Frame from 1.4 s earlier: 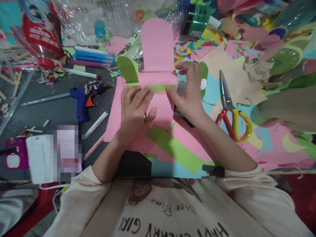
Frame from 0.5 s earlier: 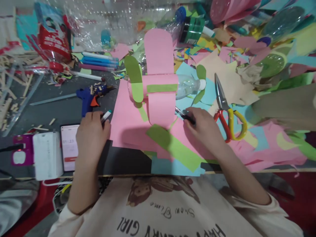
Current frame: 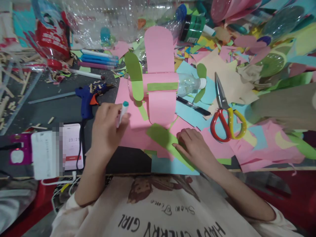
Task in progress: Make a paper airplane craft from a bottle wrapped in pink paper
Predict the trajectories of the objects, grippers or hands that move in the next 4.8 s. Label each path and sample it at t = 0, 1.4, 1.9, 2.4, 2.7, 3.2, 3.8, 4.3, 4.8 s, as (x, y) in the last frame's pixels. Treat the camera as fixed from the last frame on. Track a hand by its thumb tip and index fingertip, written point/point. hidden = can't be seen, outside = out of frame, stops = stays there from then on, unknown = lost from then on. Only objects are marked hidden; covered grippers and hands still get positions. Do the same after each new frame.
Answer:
white marker with teal end: (123, 113) (152, 105) (185, 126) (189, 115) (183, 125) (187, 126) (231, 103) (207, 112) (224, 103)
clear teal marker cap: hidden (169, 97) (167, 111) (167, 113) hidden hidden hidden hidden (101, 116)
wide green paper strip: (170, 144) (220, 77) (218, 85) stops
black utility knife: (194, 106) (194, 106) (194, 106) (194, 106) (194, 106) (194, 106) (194, 106) (185, 109) (206, 100)
left hand: (124, 115)/(125, 112) (146, 108)/(145, 109) (153, 117)/(154, 122) (156, 117)/(152, 118) (165, 127)/(163, 123) (167, 133)/(168, 127) (145, 117)/(152, 105) (111, 113)/(113, 108) (148, 109)/(152, 96)
right hand: (172, 142)/(176, 142) (215, 96)/(229, 74) (175, 126)/(169, 127) (182, 112)/(179, 114) (169, 126)/(166, 124) (172, 133)/(169, 131) (234, 102)/(214, 98) (194, 112)/(193, 112) (211, 105)/(212, 103)

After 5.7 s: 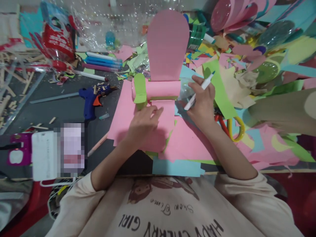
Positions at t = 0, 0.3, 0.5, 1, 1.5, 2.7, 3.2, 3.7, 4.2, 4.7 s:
white marker with teal end: (199, 92) (189, 119) (185, 125) (186, 113) (172, 114) (171, 114) (180, 113) (189, 110) (194, 109) (195, 116)
left hand: (154, 119)/(161, 110) (154, 127)/(162, 121) (154, 126)/(162, 121) (154, 129)/(161, 124) (162, 139)/(167, 130) (162, 137)/(167, 131) (159, 138)/(166, 133) (160, 139)/(166, 132) (160, 139)/(166, 133) (157, 133)/(162, 132)
right hand: (180, 100)/(184, 85) (179, 119)/(175, 114) (174, 125)/(170, 123) (179, 110)/(167, 107) (160, 114)/(159, 115) (161, 114)/(159, 114) (170, 113)/(168, 115) (177, 111)/(177, 114) (181, 108)/(184, 112) (182, 114)/(183, 115)

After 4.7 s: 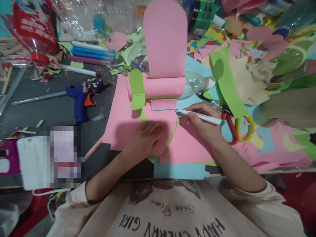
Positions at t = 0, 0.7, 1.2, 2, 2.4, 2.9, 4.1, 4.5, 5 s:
white marker with teal end: (201, 117) (196, 119) (190, 127) (176, 140) (176, 139) (183, 115) (181, 114) (180, 115) (179, 119)
left hand: (158, 135)/(163, 133) (155, 128)/(159, 128) (151, 128)/(155, 120) (154, 131)/(155, 118) (153, 131)/(155, 119) (153, 132)/(160, 120) (155, 132)/(161, 120) (154, 133)/(158, 119) (154, 133)/(155, 117)
right hand: (185, 114)/(187, 115) (183, 115)/(183, 118) (177, 122)/(176, 127) (163, 137)/(161, 138) (164, 136)/(161, 137) (176, 114)/(170, 110) (174, 114)/(170, 110) (173, 115)/(168, 113) (172, 118)/(167, 116)

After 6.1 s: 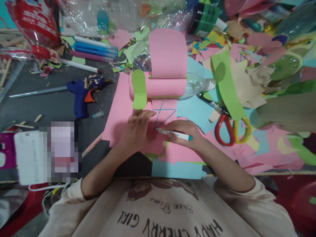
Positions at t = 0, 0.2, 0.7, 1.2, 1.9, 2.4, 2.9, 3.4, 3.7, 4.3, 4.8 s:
white marker with teal end: (175, 134) (180, 129) (183, 112) (183, 112) (188, 117) (194, 121) (196, 121) (173, 120) (172, 119) (175, 120) (184, 128)
left hand: (153, 130)/(155, 115) (152, 131)/(156, 115) (153, 132)/(160, 117) (152, 131)/(159, 116) (152, 131)/(159, 116) (151, 131)/(159, 116) (151, 131)/(159, 116) (152, 130)/(162, 122) (152, 130)/(162, 122) (151, 129)/(154, 123) (153, 130)/(153, 124)
right hand: (165, 136)/(160, 135) (171, 128)/(165, 128) (176, 113)/(170, 107) (174, 112)/(168, 107) (181, 114)/(175, 117) (185, 119)/(179, 125) (189, 120)/(184, 126) (165, 122)/(161, 117) (164, 121)/(158, 116) (167, 121)/(161, 119) (173, 128)/(169, 129)

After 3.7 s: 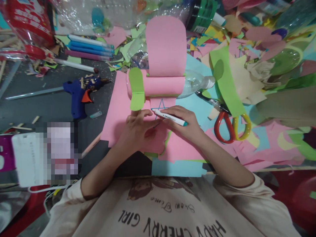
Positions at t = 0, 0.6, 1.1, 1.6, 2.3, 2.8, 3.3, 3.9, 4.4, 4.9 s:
white marker with teal end: (170, 118) (174, 118) (183, 126) (193, 131) (199, 127) (186, 108) (183, 107) (181, 112) (184, 108) (181, 112)
left hand: (151, 129)/(161, 121) (150, 129)/(153, 122) (152, 129)/(152, 123) (152, 130)/(152, 122) (152, 129)/(152, 122) (151, 129)/(154, 119) stops
right hand: (163, 119)/(157, 114) (166, 119)/(160, 117) (172, 127)/(167, 128) (180, 133)/(175, 133) (186, 126)/(180, 127) (175, 107)/(173, 105) (173, 106)/(170, 105) (170, 111)/(166, 111) (174, 106)/(171, 106) (171, 111)/(168, 112)

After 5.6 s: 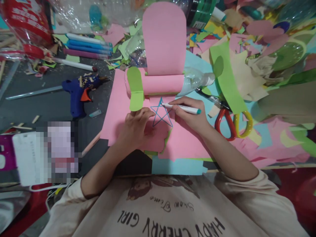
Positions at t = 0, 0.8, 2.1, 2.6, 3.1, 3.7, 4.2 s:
white marker with teal end: (181, 108) (182, 107) (183, 108) (184, 107) (185, 108) (185, 108) (190, 107)
right hand: (171, 107)/(169, 108) (171, 106)/(170, 108) (172, 106)/(170, 109) (173, 104)/(172, 109) (173, 105)/(172, 109) (174, 105)/(172, 110) (178, 102)/(175, 105)

